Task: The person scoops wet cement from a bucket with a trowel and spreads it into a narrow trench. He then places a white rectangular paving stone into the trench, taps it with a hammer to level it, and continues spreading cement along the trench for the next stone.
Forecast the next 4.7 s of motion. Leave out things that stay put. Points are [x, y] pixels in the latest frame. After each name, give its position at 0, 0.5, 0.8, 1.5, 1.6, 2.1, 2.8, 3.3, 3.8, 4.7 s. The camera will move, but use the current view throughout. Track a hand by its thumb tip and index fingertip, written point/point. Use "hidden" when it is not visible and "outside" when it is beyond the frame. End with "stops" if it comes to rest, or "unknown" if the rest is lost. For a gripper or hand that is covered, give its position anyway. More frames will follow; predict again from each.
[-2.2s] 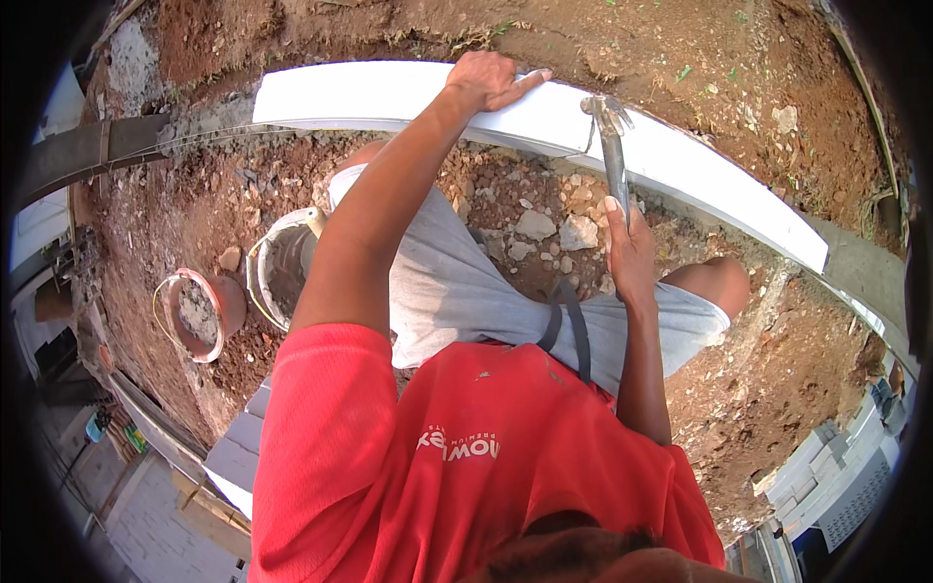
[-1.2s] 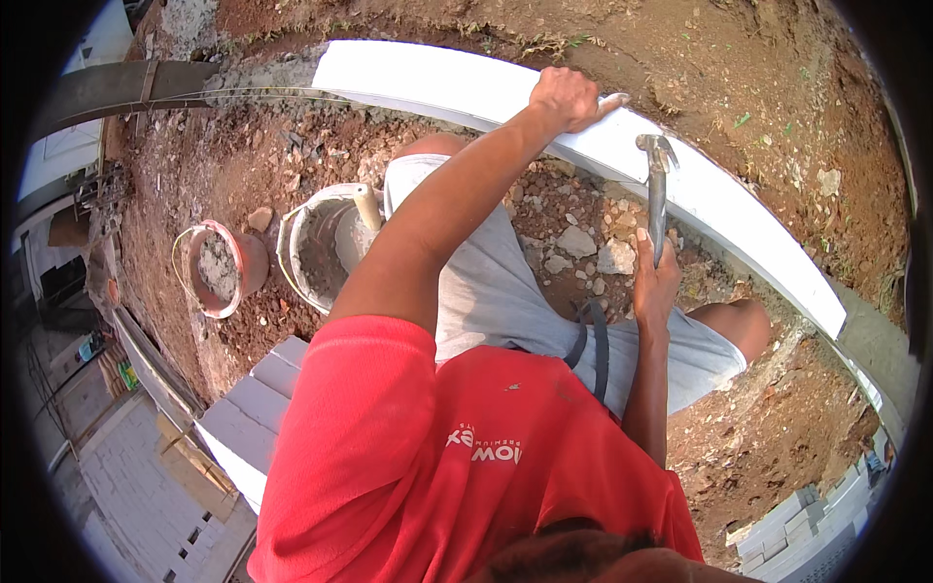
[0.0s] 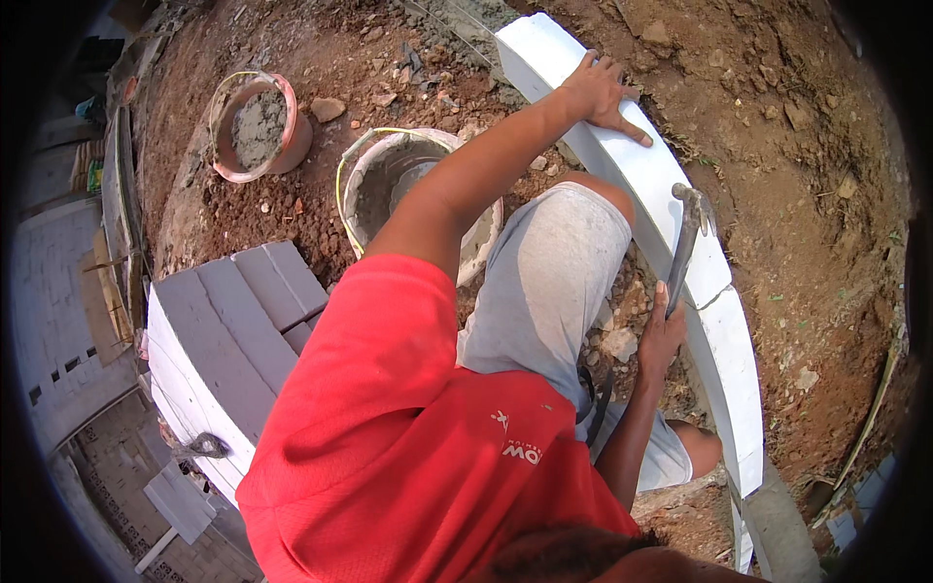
metal claw hammer: [684, 245] [684, 241] [693, 244] [689, 283] [695, 283] [695, 320] [716, 361] [700, 355] [693, 351] [729, 311]
left hand: [643, 150]/[637, 92] [649, 154]/[638, 97] [650, 154]/[641, 93] [650, 179]/[658, 125] [646, 177]/[656, 124] [640, 173]/[649, 113] [701, 227]/[700, 186] [710, 304]/[710, 265] [714, 296]/[713, 264] [577, 51]/[567, 18]
right hand: [666, 287]/[661, 301] [667, 285]/[661, 296] [669, 288]/[662, 297] [665, 321]/[659, 332] [669, 329]/[663, 339] [665, 349]/[659, 360] [671, 385]/[663, 388] [664, 378]/[650, 382] [659, 374]/[650, 377] [685, 341]/[686, 326]

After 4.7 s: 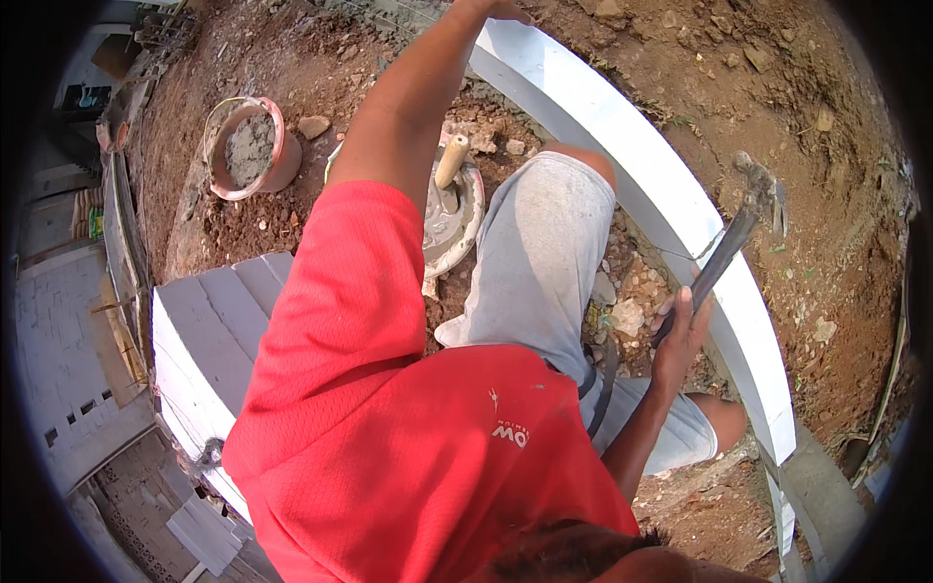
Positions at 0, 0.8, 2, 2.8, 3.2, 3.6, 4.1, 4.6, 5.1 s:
metal claw hammer: [725, 251] [592, 86] [633, 140] [712, 260] [693, 275] [717, 300] [701, 308] [734, 334] [681, 464]
left hand: [535, 38]/[522, 11] [460, 54]/[462, 3] [491, 28]/outside [624, 78]/[624, 59] [676, 209]/[694, 198] [700, 236]/[709, 214] [700, 242]/[701, 221] [703, 242]/[707, 216] [727, 304]/[748, 294]
right hand: [686, 288]/[685, 276] [600, 137]/[606, 145] [633, 192]/[634, 203] [682, 312]/[675, 313] [672, 320]/[667, 322] [681, 344]/[677, 340] [668, 347]/[662, 349] [696, 376]/[693, 377] [659, 454]/[654, 451]

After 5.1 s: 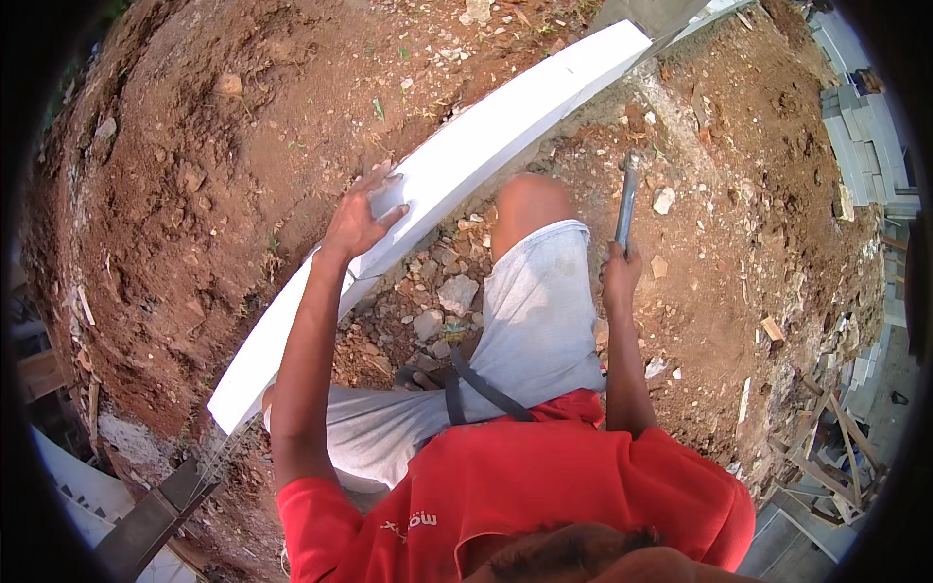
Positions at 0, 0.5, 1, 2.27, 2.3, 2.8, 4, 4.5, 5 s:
metal claw hammer: [625, 204] [541, 112] [557, 115] [554, 128] [552, 129] [547, 123] [466, 136] [356, 267] [622, 146]
left hand: [402, 212]/[394, 176] [484, 155]/[469, 127] [481, 160]/[467, 125] [485, 174]/[475, 134] [486, 175]/[475, 133] [479, 168]/[475, 124] [333, 241]/[316, 238] [312, 314]/[305, 317] [292, 319]/[287, 320]
right hand: [608, 240]/[606, 244] [554, 161]/[561, 161] [559, 167]/[566, 168] [563, 177]/[566, 178] [562, 178]/[565, 179] [564, 168]/[566, 172] [507, 188]/[506, 190] [402, 279]/[406, 258] [601, 181]/[615, 183]

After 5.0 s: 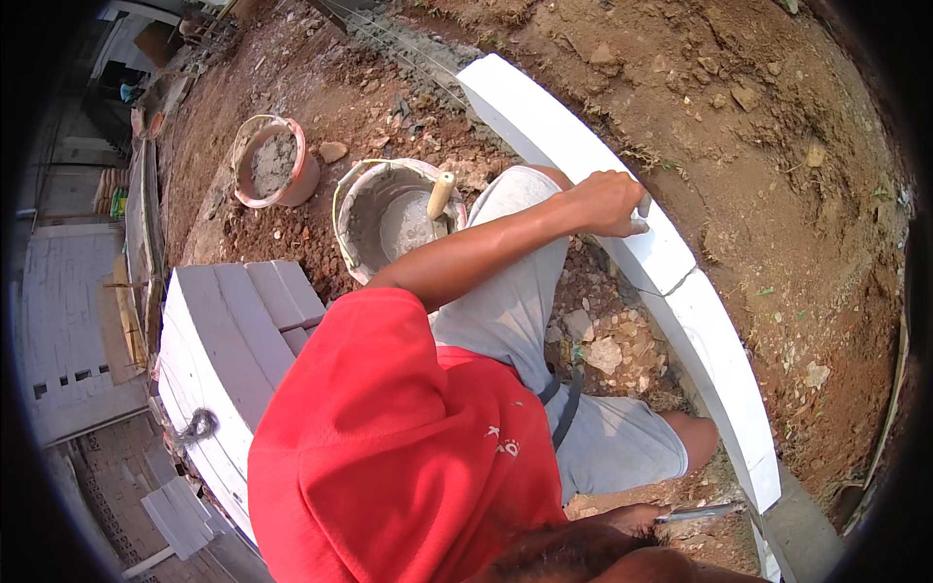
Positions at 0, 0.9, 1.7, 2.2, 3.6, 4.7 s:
wooden-handled trowel: [433, 214] [433, 214] [433, 214] [433, 214] [339, 26] outside
whitish cement-coated bucket of thin mortar: [399, 222] [399, 222] [399, 222] [387, 213] [271, 46] [255, 86]
left hand: [646, 229]/[638, 215] [413, 288]/[398, 290] [310, 393]/[318, 395] [360, 256]/[353, 259] [272, 66]/[278, 88] [236, 110]/[239, 110]
right hand: [677, 496]/[670, 502] [683, 533]/[675, 537] [624, 210]/[606, 213] [480, 202]/[516, 202] [384, 51]/[397, 69] [411, 5]/[435, 7]

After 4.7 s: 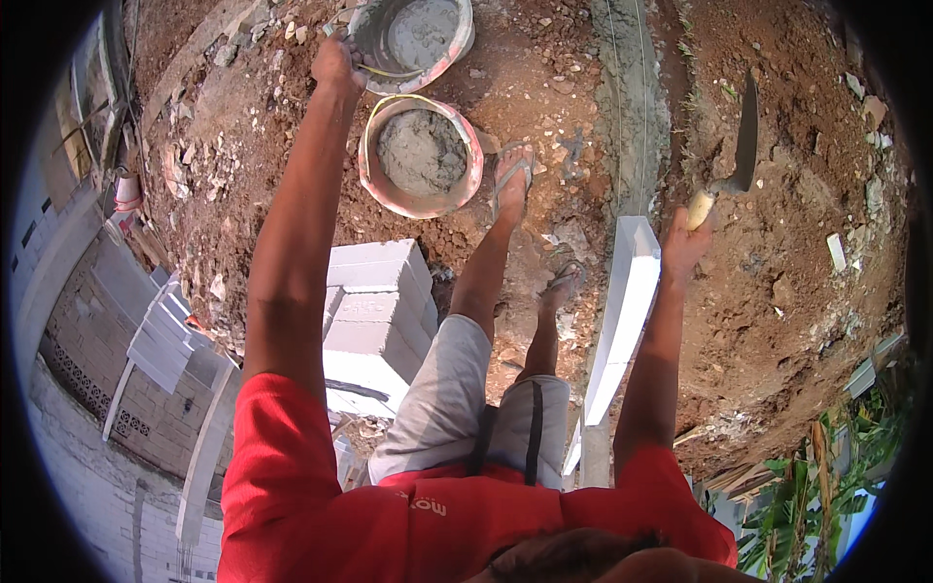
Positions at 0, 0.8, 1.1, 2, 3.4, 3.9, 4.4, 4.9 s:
wooden-handled trowel: [735, 163] [700, 174] [714, 187] [741, 181] [685, 299] [757, 260] [727, 186] [570, 62]
whitish cement-coated bucket of thin mortar: [413, 35] [313, 54] stops
pink bucket of thick cement: [421, 154] [421, 154] [421, 154] [423, 155] [450, 115] [506, 24] stops
left hand: [344, 28]/[352, 32] [282, 84]/[291, 86] [289, 96]/[294, 93] [427, 104]/[404, 104] [454, 144]/[439, 149] [510, 48]/[481, 58] [484, 4]/[468, 13] outside
right hand: [675, 202]/[682, 209] [684, 220]/[696, 230] [684, 237]/[684, 249] [700, 225]/[715, 237] [657, 338]/[653, 345] [691, 296]/[688, 305] [673, 246]/[673, 255] [575, 137]/[574, 132]

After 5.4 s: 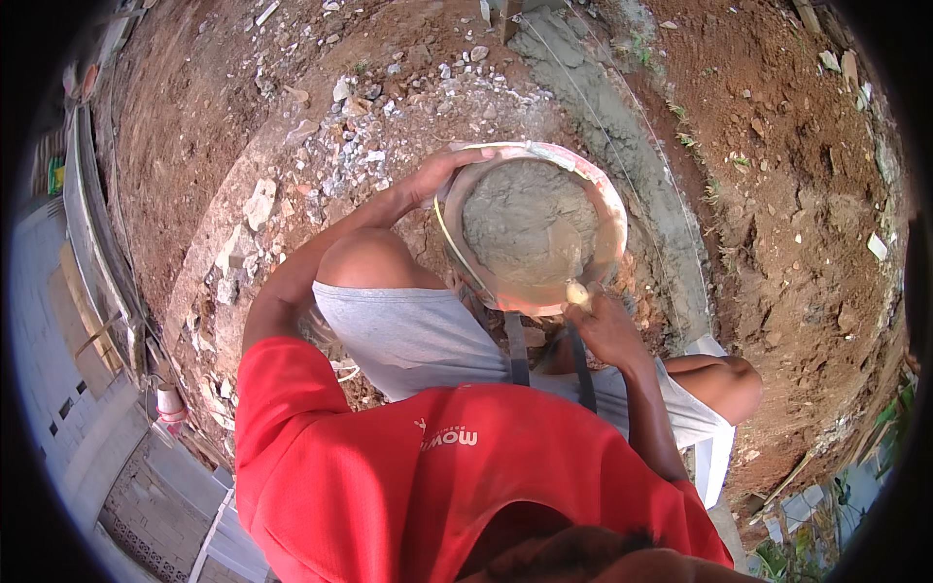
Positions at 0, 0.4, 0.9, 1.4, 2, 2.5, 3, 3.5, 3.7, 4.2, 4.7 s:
wooden-handled trowel: [569, 267] [547, 294] [552, 302] [695, 171] [647, 118] [654, 254] [588, 291] [573, 314] [551, 311] [574, 305] [615, 140]
pink bucket of thick cement: [532, 227] [556, 247] [547, 240] [534, 231] [538, 233] [556, 244] [569, 268] [567, 269] [566, 272] [545, 244] [541, 239]
left hand: [489, 152]/[500, 159] [521, 185]/[536, 185] [504, 162]/[519, 166] [478, 159]/[487, 161] [481, 163]/[489, 165] [527, 184]/[537, 173] [558, 216]/[567, 203] [563, 218]/[572, 209] [556, 227]/[569, 212] [500, 182]/[517, 174] [482, 187]/[495, 177]
right hand: [569, 302]/[583, 296] [531, 314]/[535, 319] [538, 340]/[537, 334] [701, 232]/[692, 216] [651, 152]/[662, 133] [673, 321]/[680, 290] [589, 342]/[583, 350] [571, 342]/[575, 327] [535, 331]/[532, 317] [571, 352]/[568, 338] [631, 187]/[620, 183]

